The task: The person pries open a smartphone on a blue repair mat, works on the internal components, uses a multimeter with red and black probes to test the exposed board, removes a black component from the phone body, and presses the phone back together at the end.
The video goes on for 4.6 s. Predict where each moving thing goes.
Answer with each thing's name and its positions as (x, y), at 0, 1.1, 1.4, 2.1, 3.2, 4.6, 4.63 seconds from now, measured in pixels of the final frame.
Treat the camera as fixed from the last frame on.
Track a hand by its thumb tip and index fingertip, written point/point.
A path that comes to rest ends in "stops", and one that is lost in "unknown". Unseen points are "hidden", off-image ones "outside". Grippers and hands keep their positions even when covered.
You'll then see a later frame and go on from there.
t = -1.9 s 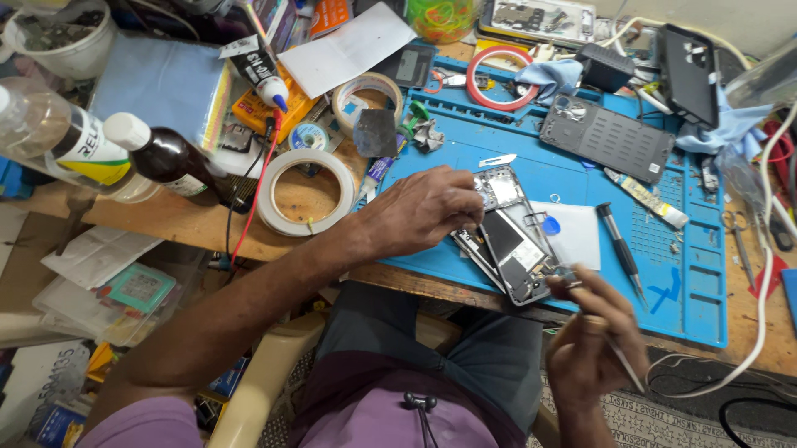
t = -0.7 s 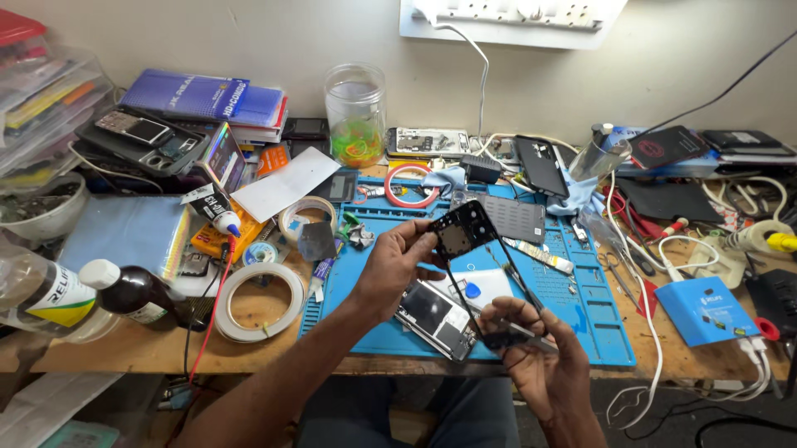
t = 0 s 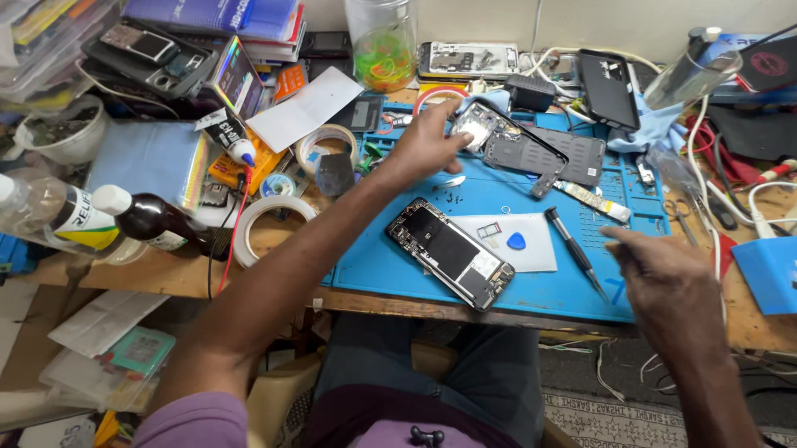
silver tweezers: hidden hidden (673, 333) (644, 259) (620, 243) stops
small black speaker module: hidden hidden hidden (468, 250) (479, 260) (390, 256) (392, 257)
left hand: (475, 129)/(464, 91) (482, 292)/(488, 248) (484, 283)/(477, 261) (472, 250)/(463, 254) (469, 268)/(477, 239) (377, 257)/(373, 244) (379, 257)/(376, 244)
right hand: (606, 246)/(602, 220) (707, 265)/(655, 266) (744, 309)/(664, 296) (624, 242)/(650, 222) (493, 281)/(495, 255) (470, 298)/(486, 226) (465, 299)/(482, 227)

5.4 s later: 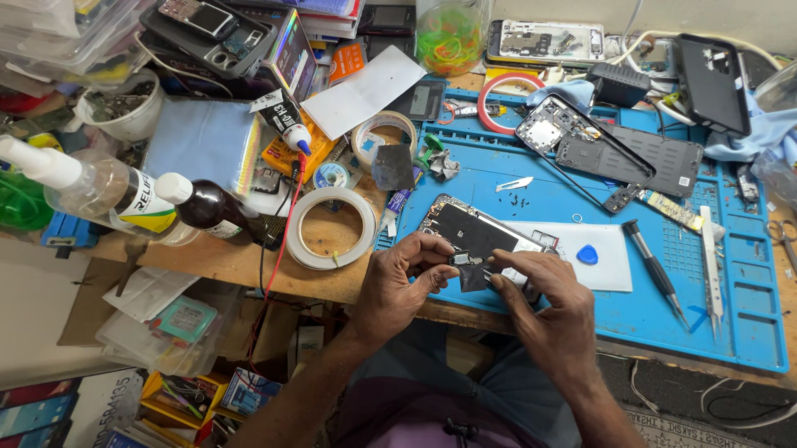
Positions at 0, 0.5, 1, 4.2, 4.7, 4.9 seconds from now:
yellow multimeter: (296, 147) (296, 147) (296, 147) (333, 149) (305, 140) (291, 136)
right hand: (496, 280)/(498, 252) (487, 279)/(489, 261) (486, 281)/(488, 264) (340, 130)/(353, 127) (308, 120)/(337, 140) (333, 139)/(331, 139)

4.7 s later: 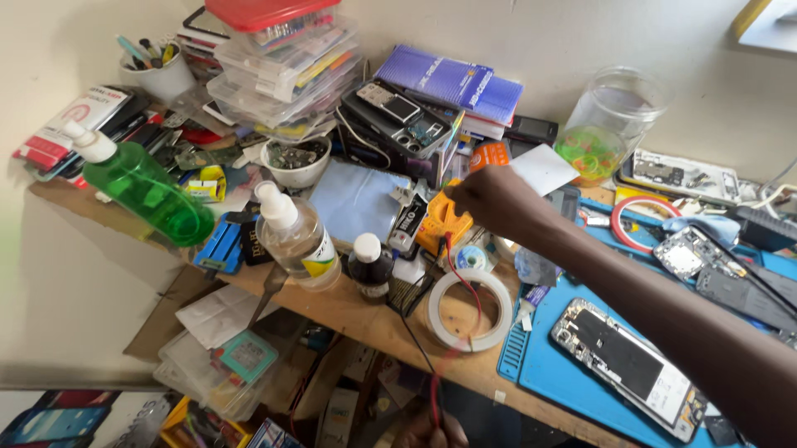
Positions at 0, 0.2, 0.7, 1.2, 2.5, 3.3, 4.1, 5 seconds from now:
red multimeter probe: (435, 404) (438, 388) (419, 393) (432, 395) hidden (559, 428) (560, 426) (538, 416)
black multimeter probe: hidden (448, 393) (424, 385) (437, 388) hidden outside outside outside
left hand: (444, 426)/(466, 423) (447, 414)/(469, 411) (426, 404)/(446, 403) (440, 410)/(460, 408) outside (582, 433)/(576, 423) (577, 427)/(576, 416) (553, 416)/(556, 414)
right hand: (452, 204)/(470, 225) (491, 230)/(482, 228) (463, 214)/(442, 215) (459, 214)/(445, 215) outside outside outside outside/(624, 447)

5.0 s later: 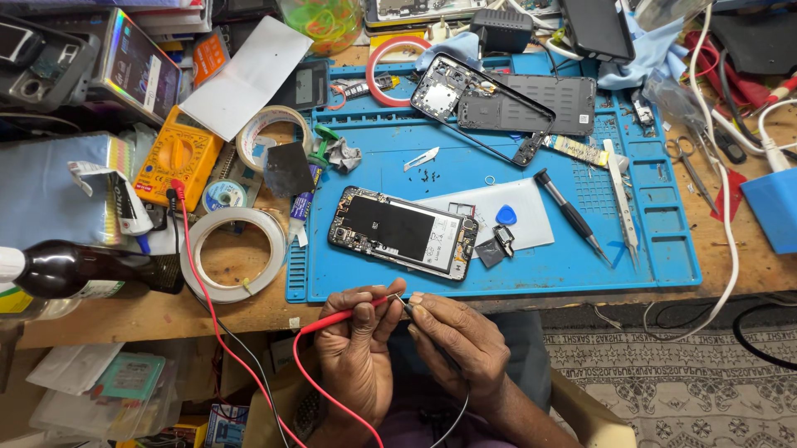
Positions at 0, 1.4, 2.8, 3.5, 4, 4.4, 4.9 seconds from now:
red multimeter probe: (352, 312) (479, 256) (474, 260) (480, 249) (475, 245) stops
black multimeter probe: (433, 339) (545, 286) stops
left hand: (366, 306)/(369, 301) (499, 256)/(488, 242) (498, 259)/(484, 243) (499, 259)/(482, 243) (496, 254)/(480, 236) (496, 253)/(480, 235) (496, 248)/(476, 235)
right hand: (410, 325)/(415, 306) (520, 266)/(527, 247) stops

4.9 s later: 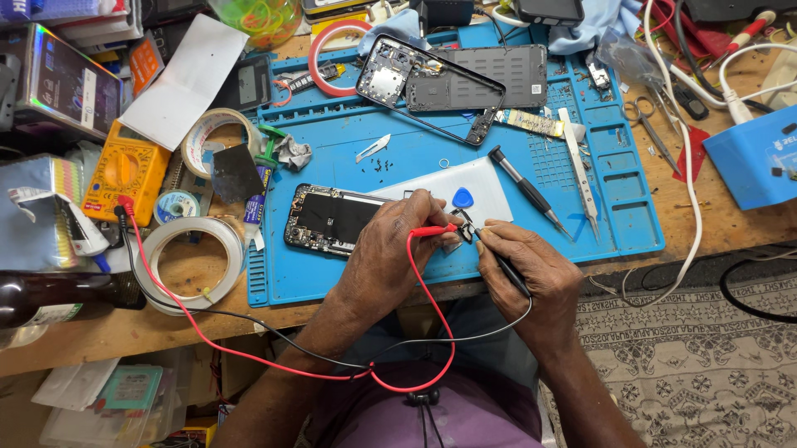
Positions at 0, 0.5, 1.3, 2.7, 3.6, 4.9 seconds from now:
small black speaker module: (460, 228) (459, 235) (478, 240) stops
red multimeter probe: (433, 230) (396, 280) (433, 223) stops
black multimeter probe: (504, 265) (501, 245) (546, 267) (528, 268) stops
left hand: (456, 232)/(434, 221) (422, 273)/(418, 269) (467, 237)/(469, 217) (473, 245)/(466, 222) stops
right hand: (482, 247)/(487, 229) (474, 237)/(479, 223) (521, 247)/(526, 224) (499, 252)/(504, 235) stops

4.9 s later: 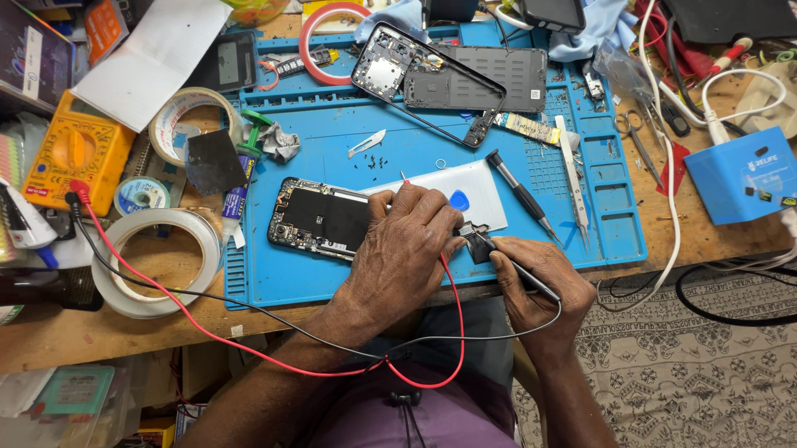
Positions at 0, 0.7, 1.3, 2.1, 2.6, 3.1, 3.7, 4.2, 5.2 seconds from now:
red multimeter probe: (423, 219) (425, 220) (424, 220) (423, 219) (421, 217) (421, 219) (432, 283) (364, 344) (374, 254)
black multimeter probe: (526, 273) (526, 272) (526, 273) (521, 276) (533, 276) (534, 277) (555, 338) (473, 348) (490, 262)
left hand: (465, 250)/(457, 222) (465, 251)/(459, 223) (466, 252)/(458, 223) (463, 250)/(456, 227) (464, 245)/(457, 225) (465, 246)/(455, 224) (454, 321)/(458, 309) outside/(364, 373) (393, 254)/(391, 242)
right hand: (496, 252)/(502, 238) (493, 252)/(500, 238) (495, 252)/(501, 238) (490, 254)/(495, 241) (500, 252)/(507, 237) (497, 253)/(505, 238) (519, 300)/(522, 288) (440, 324)/(440, 310) (467, 255)/(469, 240)

